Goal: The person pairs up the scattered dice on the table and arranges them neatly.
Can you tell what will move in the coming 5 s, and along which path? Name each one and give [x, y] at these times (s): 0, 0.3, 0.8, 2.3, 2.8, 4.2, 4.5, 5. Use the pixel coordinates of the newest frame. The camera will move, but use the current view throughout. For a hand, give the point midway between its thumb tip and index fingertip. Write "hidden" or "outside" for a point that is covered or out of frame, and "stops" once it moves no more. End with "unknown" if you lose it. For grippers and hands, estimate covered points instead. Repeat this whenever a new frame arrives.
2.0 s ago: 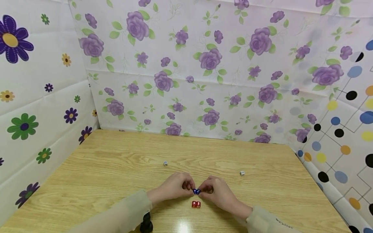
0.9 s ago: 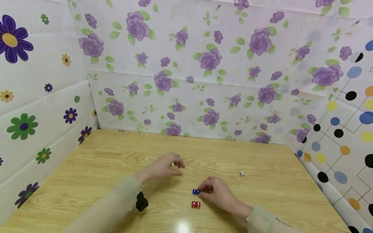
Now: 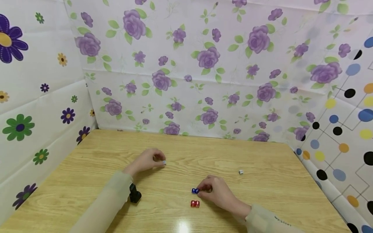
white die: [164, 162] [164, 163] [164, 163] [179, 169] [183, 171] [193, 179] stops
left hand: [164, 162] [163, 162] [163, 162] [178, 168] [181, 171] [190, 179] stops

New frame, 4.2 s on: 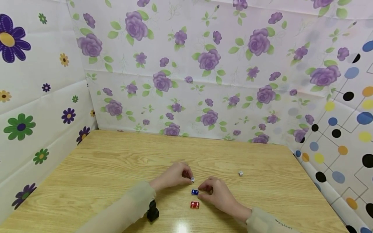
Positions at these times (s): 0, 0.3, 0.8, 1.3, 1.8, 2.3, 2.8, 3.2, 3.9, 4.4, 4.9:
white die: [241, 173] [241, 173] [241, 173] [241, 173] [240, 173] [240, 173] [241, 173] [239, 174] [225, 178] [214, 180] [206, 181]
right hand: [196, 190] [196, 191] [196, 191] [205, 180] [228, 165] [235, 169] [237, 172] [235, 173] [221, 177] [211, 179] [203, 181]

